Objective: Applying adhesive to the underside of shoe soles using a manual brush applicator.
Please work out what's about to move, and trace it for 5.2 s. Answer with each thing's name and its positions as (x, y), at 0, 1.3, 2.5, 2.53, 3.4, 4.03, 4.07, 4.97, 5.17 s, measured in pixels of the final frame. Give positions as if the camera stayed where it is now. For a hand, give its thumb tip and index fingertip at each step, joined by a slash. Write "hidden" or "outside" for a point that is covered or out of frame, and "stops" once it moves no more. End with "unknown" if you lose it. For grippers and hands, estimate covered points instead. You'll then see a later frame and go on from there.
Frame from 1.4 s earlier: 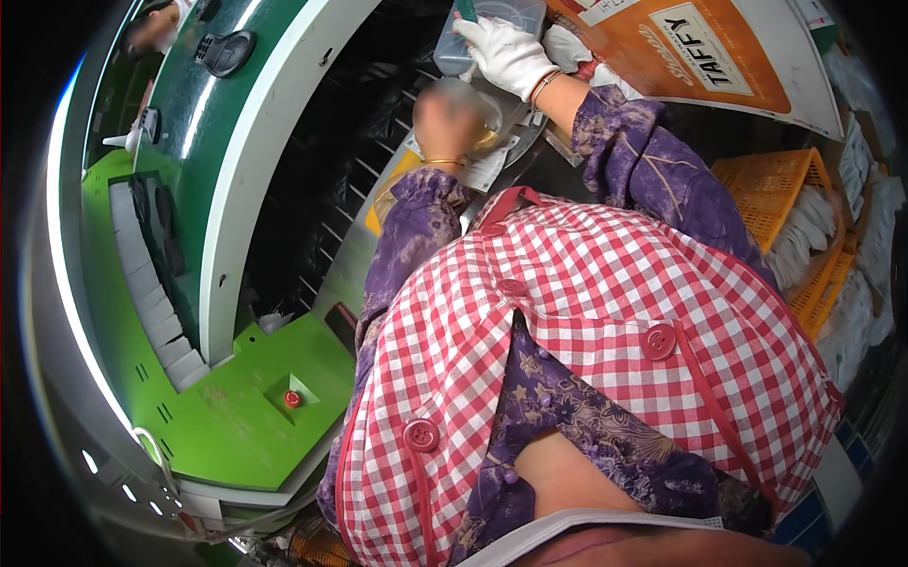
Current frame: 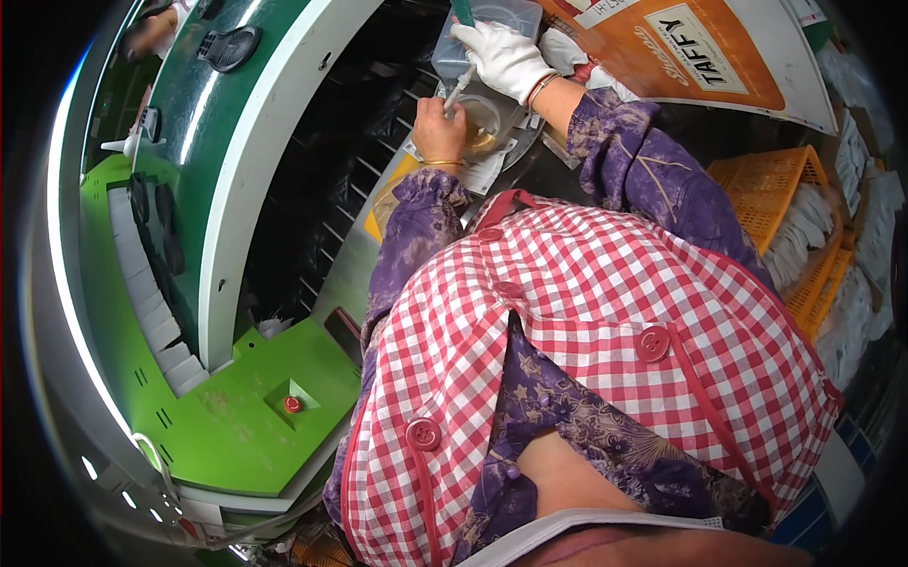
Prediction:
green brush applicator: (463, 13) (449, 16) (426, 19) (425, 18) hidden hidden hidden hidden hidden
thin white stick: (457, 91) hidden (358, 131) (357, 141) (384, 228) (399, 207) (392, 209) (381, 177) (393, 170)
round plastic-wrapped tan lid: (384, 208) (384, 208) (384, 208) (384, 208) (426, 188) (432, 171) (432, 171) (432, 171) (443, 172)
right hand: (471, 51)/(457, 32) (460, 58)/(447, 37) (430, 47)/(415, 33) (434, 45)/(418, 30) (506, 22)/(493, 12) (512, 24)/(496, 15) (508, 26)/(493, 16) (494, 31)/(480, 22) (491, 31)/(477, 21)

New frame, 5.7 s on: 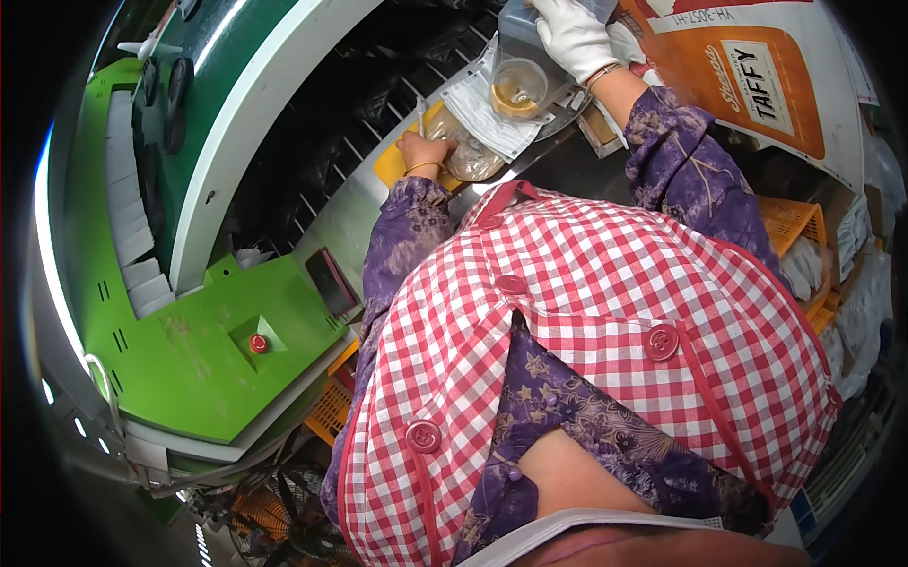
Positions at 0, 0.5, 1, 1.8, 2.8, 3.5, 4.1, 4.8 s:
green brush applicator: hidden hidden outside (521, 4) outside outside outside (451, 5)
thin white stick: (421, 119) (300, 228) (304, 242) hidden (345, 245) stops
round plastic-wrapped tan lid: (465, 143) (353, 212) (326, 250) (328, 264) stops
left hand: (451, 143)/(418, 136) (330, 227)/(323, 227) (318, 250)/(315, 247) (462, 104)/(466, 101) (478, 89)/(469, 88) (467, 91)/(459, 92) (453, 88)/(447, 92) (436, 86)/(430, 89)
right hand: (546, 20)/(536, 9) (544, 16)/(534, 2) (532, 15)/outside (523, 31)/(515, 21) (501, 39)/(496, 23) (492, 40)/(484, 21) (478, 39)/(467, 19) (456, 34)/(451, 23)

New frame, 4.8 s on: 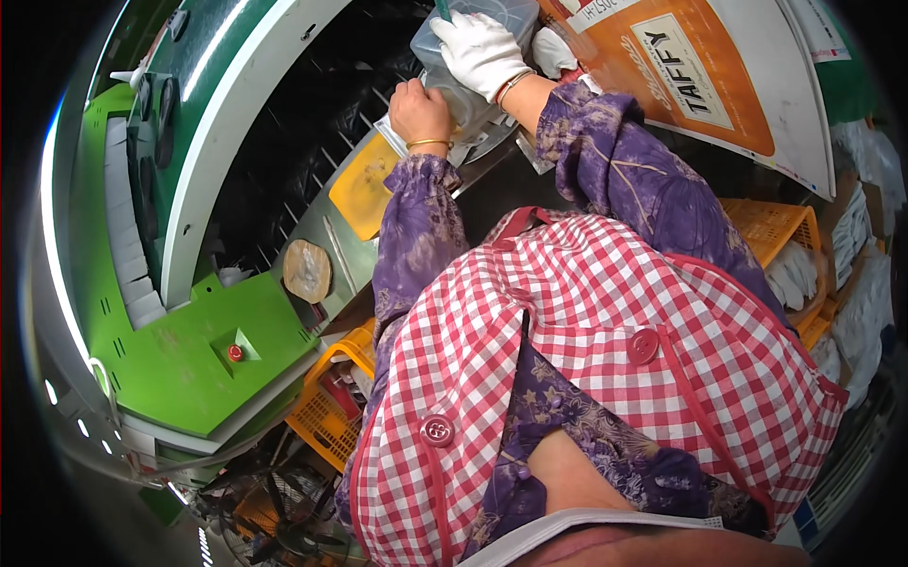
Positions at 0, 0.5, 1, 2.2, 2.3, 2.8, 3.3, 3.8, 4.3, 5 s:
green brush applicator: (443, 10) (449, 7) (454, 3) outside outside outside outside stops
round plastic-wrapped tan lid: (306, 271) (306, 271) (306, 271) (292, 267) (302, 257) (314, 253) (319, 250) (326, 246) stops
left hand: (429, 89)/(423, 92) (437, 96)/(433, 99) (445, 99)/(443, 97) (332, 225)/(332, 224) (323, 241)/(322, 240) (317, 245)/(316, 244) (323, 248)/(323, 241) (325, 249)/(327, 239) (325, 247)/(325, 234) (335, 251)/(333, 239)
right hand: (448, 39)/(443, 28) (451, 36)/(446, 24) (456, 33)/(452, 20) (480, 32)/(473, 13) (494, 27)/(486, 8) (531, 26)/(519, 8) stops

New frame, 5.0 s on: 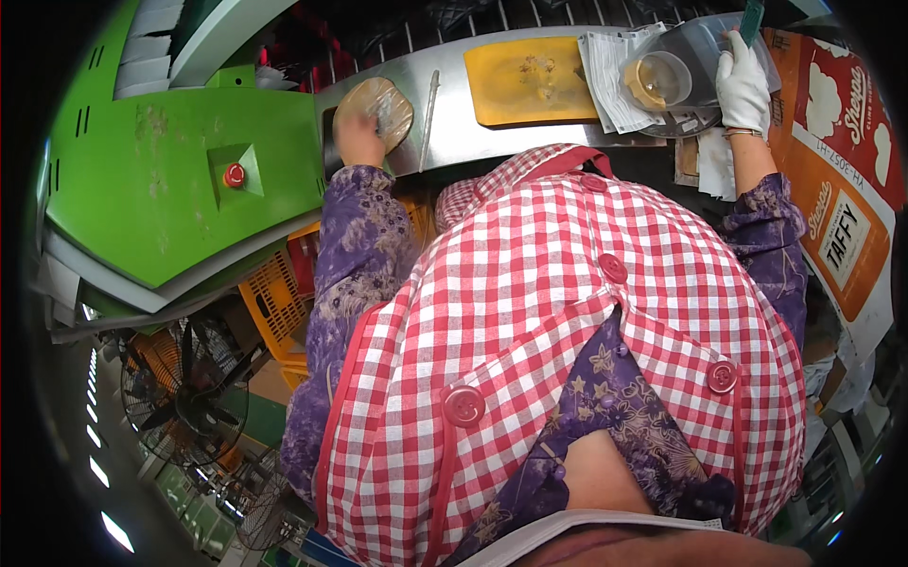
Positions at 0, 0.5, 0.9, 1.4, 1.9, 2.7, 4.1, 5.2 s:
green brush applicator: (751, 23) (750, 27) (747, 34) (701, 5) outside outside outside hidden
round plastic-wrapped tan lid: (376, 116) (380, 121) (340, 151) stops
left hand: (371, 132)/(374, 118) (357, 125)/(360, 112) (600, 70)/(607, 67) (661, 93)/(641, 64) (637, 78)/(622, 53) (634, 69)/(623, 58) (641, 67)/(623, 57) (635, 63)/(629, 64)
right hand: (727, 51)/(727, 32) (727, 54)/(727, 36) (726, 53)/(724, 34) (682, 33)/(679, 16) (662, 24)/(662, 7) stops

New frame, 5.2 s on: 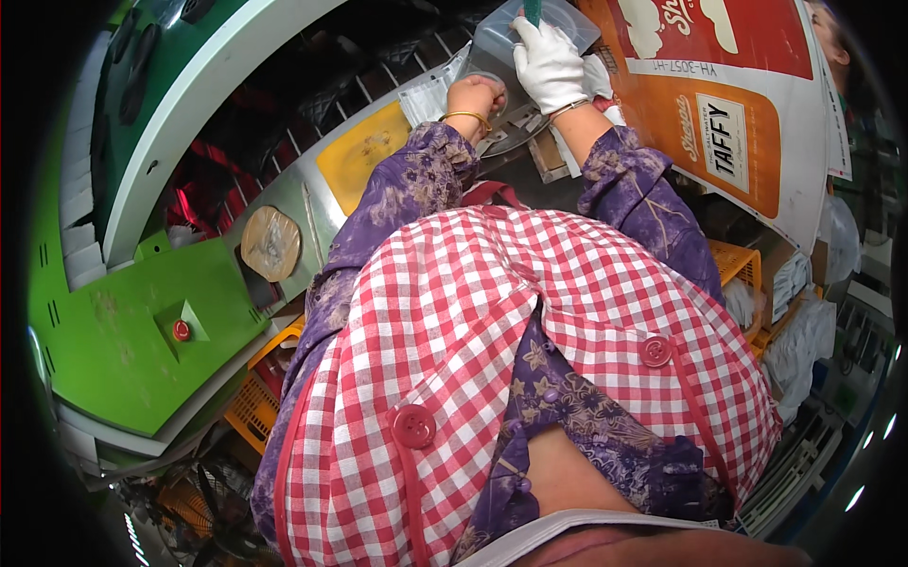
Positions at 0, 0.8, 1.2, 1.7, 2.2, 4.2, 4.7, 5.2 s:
green brush applicator: hidden (535, 13) (537, 13) (540, 14) (539, 15) (558, 110) (548, 101) (553, 100)
black shoe sole: hidden hidden hidden hidden hidden (407, 108) (424, 136) (442, 145)
left hand: (505, 84)/(500, 87) (504, 81)/(502, 89) (497, 84)/(497, 87) (514, 92)/(509, 88) (536, 130)/(536, 126) (387, 136)/(393, 101) (391, 158)/(423, 137) (414, 161)/(440, 143)

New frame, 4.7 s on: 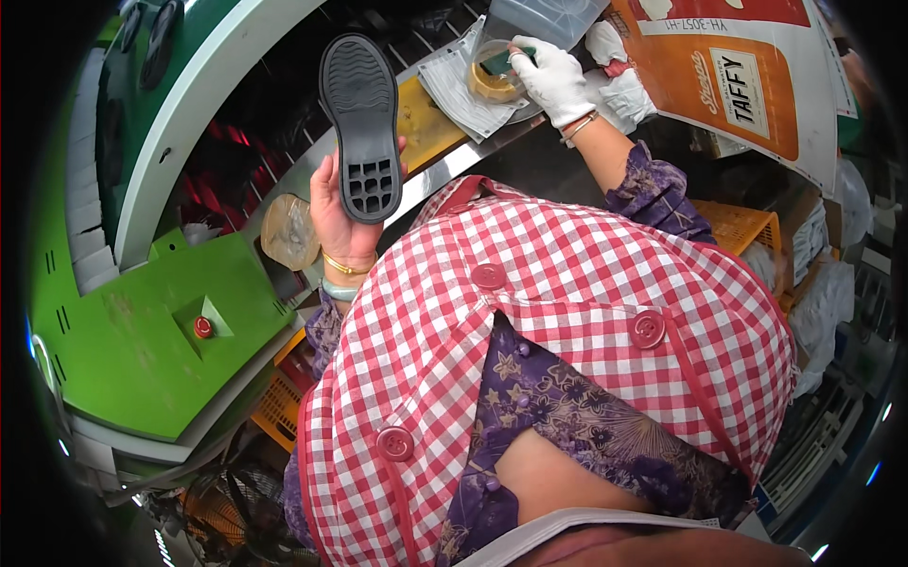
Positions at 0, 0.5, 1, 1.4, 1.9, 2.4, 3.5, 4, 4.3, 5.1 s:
green brush applicator: (501, 61) (506, 59) (515, 72) (528, 47) (519, 67) (525, 72) (435, 84) (420, 126) (411, 140) (339, 166)
black shoe sole: (362, 128) (386, 132) (389, 136) (383, 136) (383, 130) (389, 137) (397, 78) (388, 85) (395, 92) (409, 147)
left hand: (331, 158)/(362, 128) (358, 155)/(383, 130) (364, 156)/(390, 132) (362, 156)/(381, 128) (353, 145)/(374, 120) (353, 148)/(380, 124) (323, 115)/(379, 72) (316, 116)/(373, 71) (314, 121)/(377, 81) (312, 114)/(390, 99)
right hand: (514, 54)/(513, 45) (518, 51)/(519, 42) (523, 62)/(523, 51) (541, 35)/(539, 27) (534, 55)/(532, 49) (558, 59)/(546, 59) (476, 55)/(456, 57) (451, 97)/(437, 90) (436, 103)/(423, 109) (325, 130)/(328, 136)

